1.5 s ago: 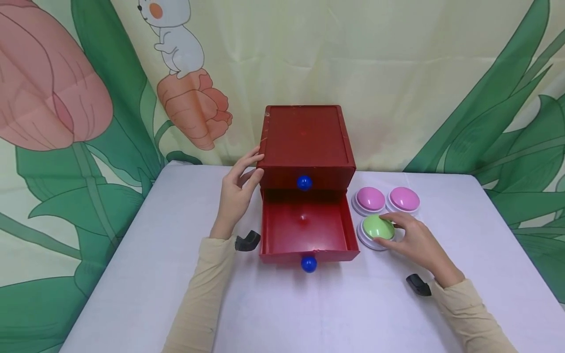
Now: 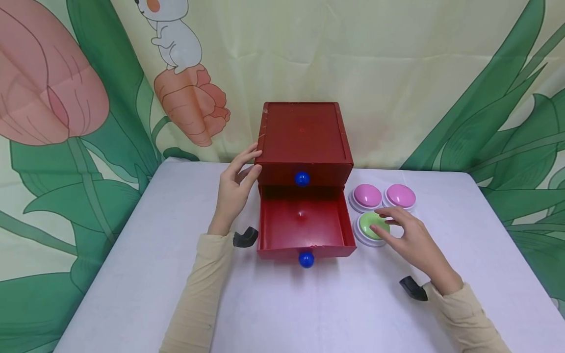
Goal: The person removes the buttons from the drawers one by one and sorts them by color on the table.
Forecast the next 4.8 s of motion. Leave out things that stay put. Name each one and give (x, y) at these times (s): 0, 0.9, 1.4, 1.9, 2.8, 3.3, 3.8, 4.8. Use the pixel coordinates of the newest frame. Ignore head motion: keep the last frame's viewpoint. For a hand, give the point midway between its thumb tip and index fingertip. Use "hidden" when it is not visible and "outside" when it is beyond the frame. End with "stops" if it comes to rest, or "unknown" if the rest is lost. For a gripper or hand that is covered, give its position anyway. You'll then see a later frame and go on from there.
right hand: (378, 223) (365, 232) (357, 236) (351, 243) (335, 258) (323, 266) (315, 266) (306, 264)

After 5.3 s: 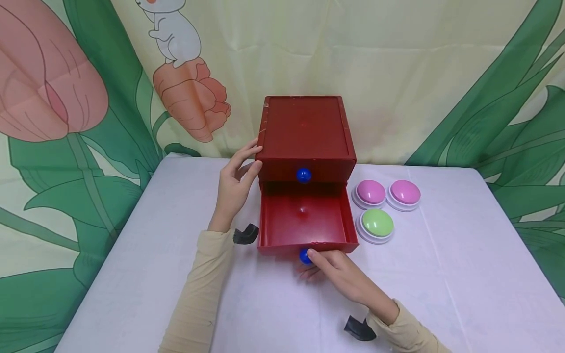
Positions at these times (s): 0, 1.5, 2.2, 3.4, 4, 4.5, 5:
red middle drawer with blue knob: (306, 225) (304, 215) (305, 214) (303, 211) (304, 207) (303, 203) (303, 199)
right hand: (306, 262) (303, 242) (302, 241) (300, 232) (300, 225) (300, 216) (299, 208)

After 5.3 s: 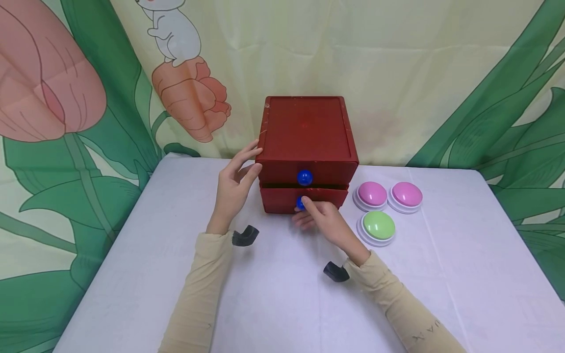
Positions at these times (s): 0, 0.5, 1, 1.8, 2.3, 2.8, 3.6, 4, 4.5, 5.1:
red bottom drawer with blue knob: hidden (300, 208) (300, 208) (300, 208) (301, 208) (301, 209) (302, 215) (302, 217) (302, 220) (302, 223)
right hand: (300, 206) (300, 201) (302, 201) (309, 211) (303, 215) (302, 218) (301, 230) (302, 235) (302, 240) (302, 247)

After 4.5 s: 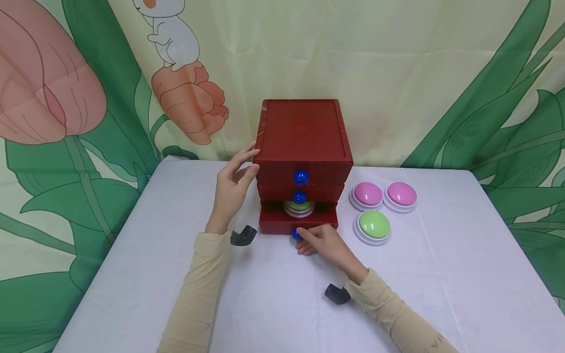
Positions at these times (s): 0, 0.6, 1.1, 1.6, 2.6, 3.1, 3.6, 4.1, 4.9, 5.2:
red bottom drawer with blue knob: (298, 220) (298, 222) (298, 225) (299, 228) (299, 232) stops
green button with white base: (298, 207) (299, 209) (299, 211) (299, 213) (299, 219) (299, 222) (299, 225) stops
right hand: (299, 240) (299, 246) (299, 250) (299, 254) (300, 264) (300, 268) (299, 271) (299, 275) (308, 273) (311, 270)

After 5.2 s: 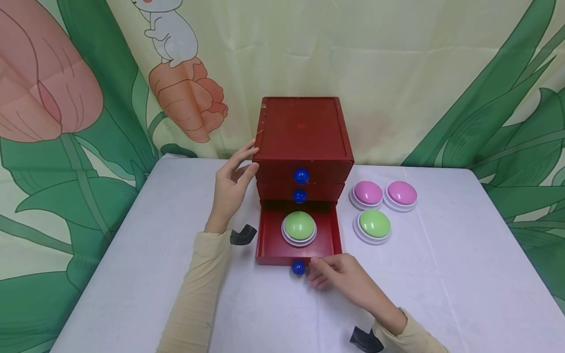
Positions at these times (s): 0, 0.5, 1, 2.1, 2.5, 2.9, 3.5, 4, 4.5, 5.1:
green button with white base: (299, 227) (299, 227) (299, 227) (299, 227) (299, 227) (299, 227) (299, 228) (300, 228) (302, 227) (318, 223)
right hand: (311, 270) (317, 261) (323, 249) (311, 233) (307, 231) (302, 231) (301, 229) (301, 229) (305, 228) (322, 226)

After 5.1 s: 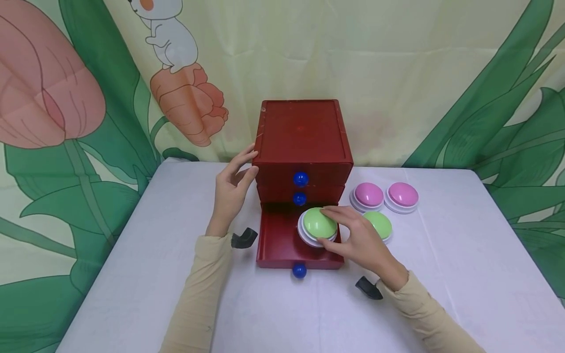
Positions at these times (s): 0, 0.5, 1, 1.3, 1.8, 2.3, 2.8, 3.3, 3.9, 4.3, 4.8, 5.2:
green button with white base: (318, 226) (328, 224) (351, 220) (362, 219) (376, 218) (389, 218) (402, 219) (410, 220) (412, 224) stops
right hand: (322, 228) (336, 226) (359, 221) (368, 220) (384, 219) (398, 218) (409, 218) (419, 219) stops

